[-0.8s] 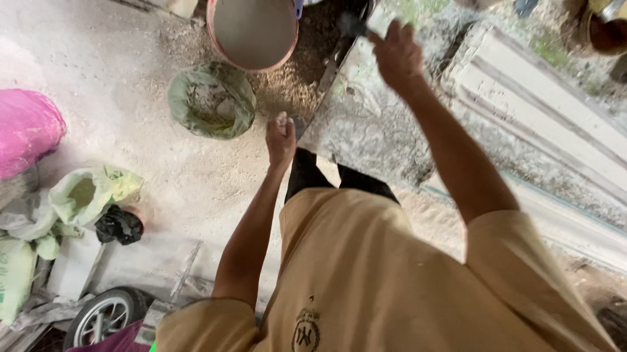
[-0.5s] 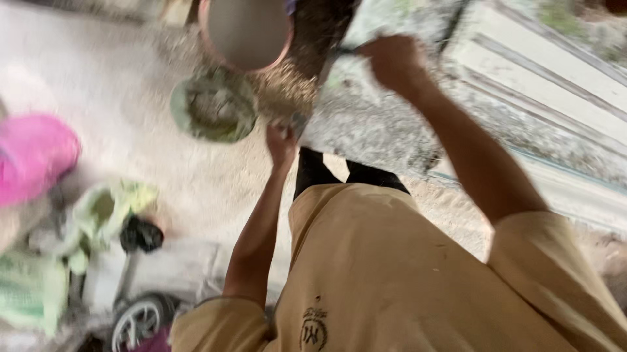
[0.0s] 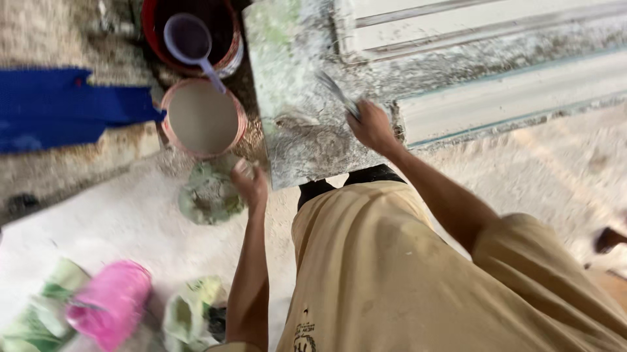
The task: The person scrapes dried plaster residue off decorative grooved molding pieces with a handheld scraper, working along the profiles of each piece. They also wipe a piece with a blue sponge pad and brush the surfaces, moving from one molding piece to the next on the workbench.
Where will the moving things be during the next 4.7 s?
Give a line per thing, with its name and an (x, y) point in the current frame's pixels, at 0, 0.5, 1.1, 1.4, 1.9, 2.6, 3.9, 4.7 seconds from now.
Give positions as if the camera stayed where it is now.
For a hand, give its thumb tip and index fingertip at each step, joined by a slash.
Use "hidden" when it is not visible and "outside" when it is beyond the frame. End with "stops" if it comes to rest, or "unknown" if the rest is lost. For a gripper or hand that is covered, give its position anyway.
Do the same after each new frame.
narrow metal hand scraper: (345, 101) (447, 196) (447, 220) (442, 223) (443, 244) (435, 242) (396, 148) (431, 135)
left hand: (258, 159)/(244, 156) (353, 41)/(342, 32) (348, 50)/(337, 59) (344, 51)/(333, 56) (332, 60)/(328, 65) (337, 130)/(329, 130) (404, 152)/(385, 138) (399, 156)/(378, 137)
right hand: (346, 113)/(358, 117) (437, 199)/(441, 201) (438, 223)/(438, 226) (434, 226)/(434, 231) (442, 237)/(445, 240) (435, 237)/(429, 241) (412, 151)/(412, 152) (430, 146)/(430, 144)

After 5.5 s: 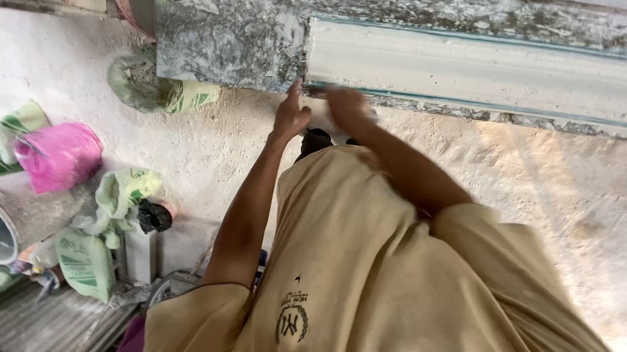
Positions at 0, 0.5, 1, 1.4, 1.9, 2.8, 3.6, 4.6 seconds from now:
narrow metal hand scraper: (324, 93) (457, 126) (358, 112) (333, 111) (372, 165) (381, 176) (379, 132) (415, 124)
left hand: (308, 108)/(297, 75) (307, 115)/(298, 84) (302, 116)/(297, 86) (301, 115)/(298, 88) (278, 108)/(277, 91) (275, 85)/(269, 74) (285, 97)/(280, 81) (270, 108)/(264, 98)
right hand: (337, 103)/(338, 95) (444, 126)/(448, 125) (360, 124)/(363, 117) (339, 122)/(339, 113) (363, 169)/(364, 164) (382, 170)/(381, 163) (377, 133)/(379, 131) (394, 123)/(400, 118)

